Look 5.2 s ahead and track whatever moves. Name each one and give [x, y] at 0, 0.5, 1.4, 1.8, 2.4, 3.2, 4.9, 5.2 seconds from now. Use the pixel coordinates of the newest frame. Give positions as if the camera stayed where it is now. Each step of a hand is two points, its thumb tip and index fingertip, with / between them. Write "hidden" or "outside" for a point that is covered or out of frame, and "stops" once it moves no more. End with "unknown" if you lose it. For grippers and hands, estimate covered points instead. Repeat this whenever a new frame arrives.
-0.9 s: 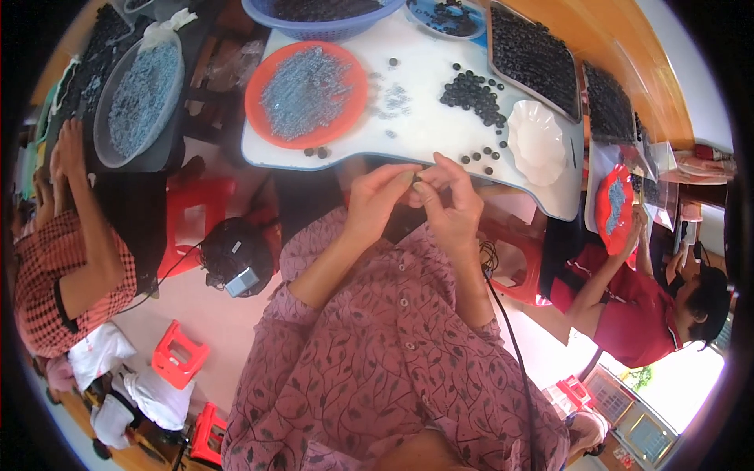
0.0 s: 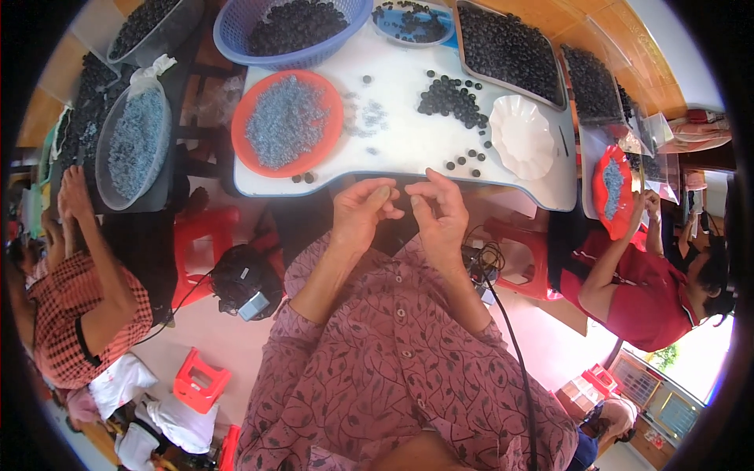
bunch of small black caps: [450, 102] [450, 102] [450, 103] [453, 105] [456, 122] [453, 137] [444, 149] [444, 149]
left hand: [385, 190]/[392, 181] [347, 98]/[351, 101] [428, 126]/[428, 105] [440, 126]/[442, 95] [438, 128]/[441, 102] [443, 142]/[452, 118] [405, 186]/[410, 169] [399, 197]/[403, 186]
right hand: [417, 197]/[429, 170] [415, 199]/[419, 179] [472, 146]/[477, 121] [458, 130]/[474, 107] [463, 146]/[471, 122] [453, 144]/[456, 122] [449, 172]/[451, 165] [426, 162]/[431, 156]

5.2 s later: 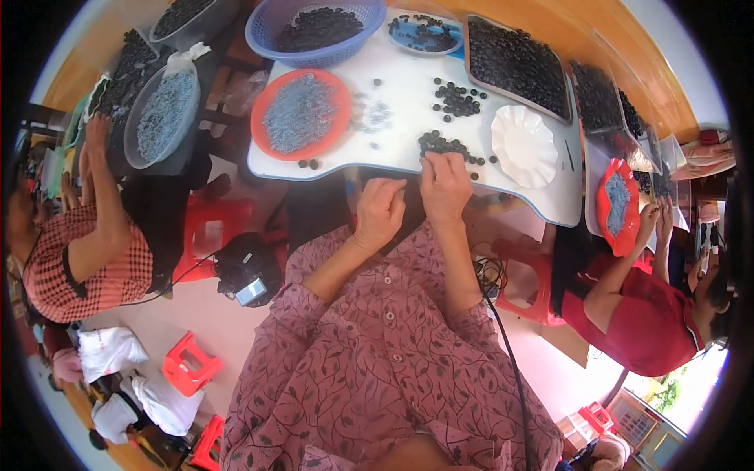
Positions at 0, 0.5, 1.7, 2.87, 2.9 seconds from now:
left hand: [399, 194]/[403, 182] [396, 200]/[398, 190] [389, 190]/[395, 187] [381, 183]/[393, 188] [381, 183]/[392, 188]
right hand: [427, 161]/[431, 155] [428, 157]/[432, 153] [401, 193]/[399, 189] [394, 203]/[395, 193] [393, 204]/[395, 192]

